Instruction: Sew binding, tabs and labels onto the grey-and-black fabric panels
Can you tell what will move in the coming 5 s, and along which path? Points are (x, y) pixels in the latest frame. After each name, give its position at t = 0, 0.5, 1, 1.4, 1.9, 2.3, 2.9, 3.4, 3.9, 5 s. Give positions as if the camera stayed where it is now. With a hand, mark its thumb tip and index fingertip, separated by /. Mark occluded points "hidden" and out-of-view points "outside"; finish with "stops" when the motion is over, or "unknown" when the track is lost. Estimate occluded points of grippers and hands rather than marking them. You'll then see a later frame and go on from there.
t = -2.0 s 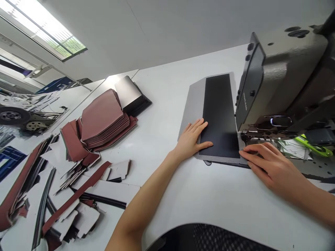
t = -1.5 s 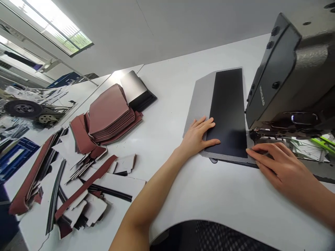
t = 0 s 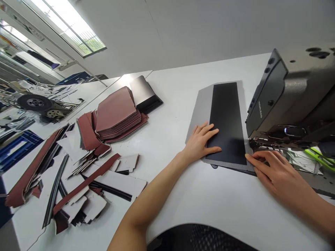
grey-and-black fabric panel: (222, 125) (220, 127) (222, 126) (222, 124) (222, 123) (224, 118) (223, 112) (224, 114) (197, 167) hidden
left hand: (221, 150)/(220, 132) (220, 155)/(236, 158) (240, 163)/(234, 162) (235, 161)/(248, 165) (238, 162)/(249, 163) (237, 153)/(249, 157) (239, 142)/(247, 146) (240, 142)/(248, 146) (243, 163)/(247, 158) unknown
right hand: (257, 168)/(245, 157) (260, 173)/(253, 170) (256, 167)/(255, 170) (253, 158)/(255, 165) (269, 172)/(252, 166) (269, 163)/(251, 156) (265, 156)/(254, 150) (269, 157)/(255, 152) (280, 186)/(268, 176) unknown

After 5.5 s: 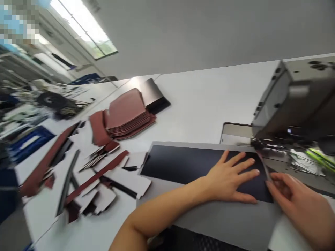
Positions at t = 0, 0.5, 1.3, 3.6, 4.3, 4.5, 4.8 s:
grey-and-black fabric panel: (207, 187) (204, 184) (203, 175) (208, 182) (203, 168) (204, 161) (206, 159)
left hand: (258, 206)/(260, 172) (256, 189)/(258, 169) (248, 177)/(261, 167) (255, 193)/(259, 179) (250, 181)/(256, 172) (250, 171)/(256, 163) (246, 168)/(254, 163)

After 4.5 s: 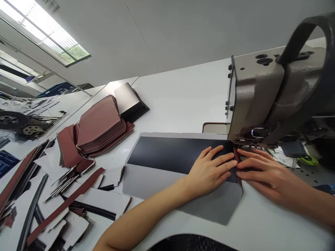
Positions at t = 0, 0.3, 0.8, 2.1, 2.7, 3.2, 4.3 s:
grey-and-black fabric panel: (183, 171) (184, 169) (185, 164) (186, 154) stops
left hand: (230, 175)/(236, 164) (225, 172)/(234, 164) (227, 174)/(234, 167) (226, 161)/(239, 160) (235, 168)/(233, 169) (233, 164)/(232, 165) (227, 167)/(238, 164)
right hand: (248, 178)/(236, 178) (251, 176)/(237, 175) (251, 170)/(238, 165) (253, 163)/(242, 163) (247, 169)/(240, 169) (241, 159)/(242, 165) (256, 172)/(238, 164)

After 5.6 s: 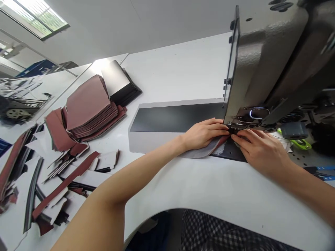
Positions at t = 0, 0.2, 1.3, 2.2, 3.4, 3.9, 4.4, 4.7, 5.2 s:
grey-and-black fabric panel: (179, 128) (179, 128) (179, 130) (176, 139) (177, 163) (179, 155) (179, 150) (180, 143) (182, 128)
left hand: (218, 135)/(229, 135) (219, 136)/(229, 135) (223, 138)/(229, 134) (224, 137)/(229, 133) (223, 150)/(235, 144) (225, 144)/(236, 140) (223, 156)/(234, 155) (223, 150)/(232, 149) (219, 129)/(228, 132)
right hand: (244, 143)/(233, 136) (244, 142)/(233, 136) (241, 145)/(232, 137) (247, 155)/(236, 148) (244, 162)/(235, 152) (244, 154)/(235, 149) (248, 156)/(233, 155) (248, 153)/(232, 148) (246, 144)/(234, 137)

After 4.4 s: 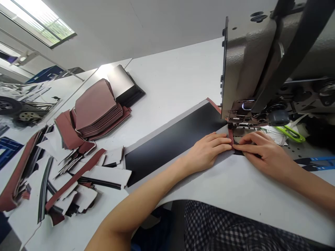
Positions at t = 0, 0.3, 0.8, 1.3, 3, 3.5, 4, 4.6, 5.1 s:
grey-and-black fabric panel: (181, 145) (182, 139) (183, 126) (178, 146) (199, 176) (198, 176) (197, 174) stops
left hand: (222, 150)/(233, 149) (222, 145)/(231, 143) (218, 125)/(227, 128) (215, 129)/(226, 128) (204, 144)/(207, 151) (193, 120)/(199, 117) (205, 110)/(206, 111) (201, 151)/(207, 148) (216, 164)/(225, 162)
right hand: (245, 150)/(231, 149) (246, 146)/(231, 143) (243, 139)/(232, 133) (245, 139)/(233, 135) unknown

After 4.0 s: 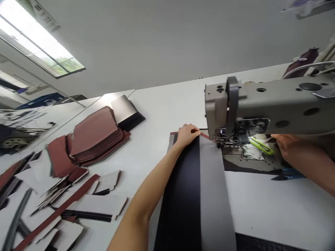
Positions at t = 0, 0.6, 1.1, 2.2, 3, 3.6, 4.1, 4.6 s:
grey-and-black fabric panel: (194, 195) (194, 189) (193, 190) (194, 192) (193, 191) (192, 182) (192, 185) (193, 179)
small black fabric tab: hidden hidden (286, 164) (224, 166) (222, 167) (220, 153) (222, 153) (220, 150)
left hand: (198, 132)/(199, 133) (196, 169)/(202, 166) (210, 180)/(217, 178) (218, 185)/(222, 173) (217, 184)/(223, 174) (214, 163)/(220, 157) (214, 163)/(220, 158) (214, 159)/(220, 153)
right hand: (284, 143)/(274, 138) (288, 160)/(285, 162) (285, 166)/(292, 169) (225, 165)/(226, 169) (231, 177)/(222, 173) (231, 158)/(222, 157) (250, 154)/(243, 153) (228, 159)/(220, 153)

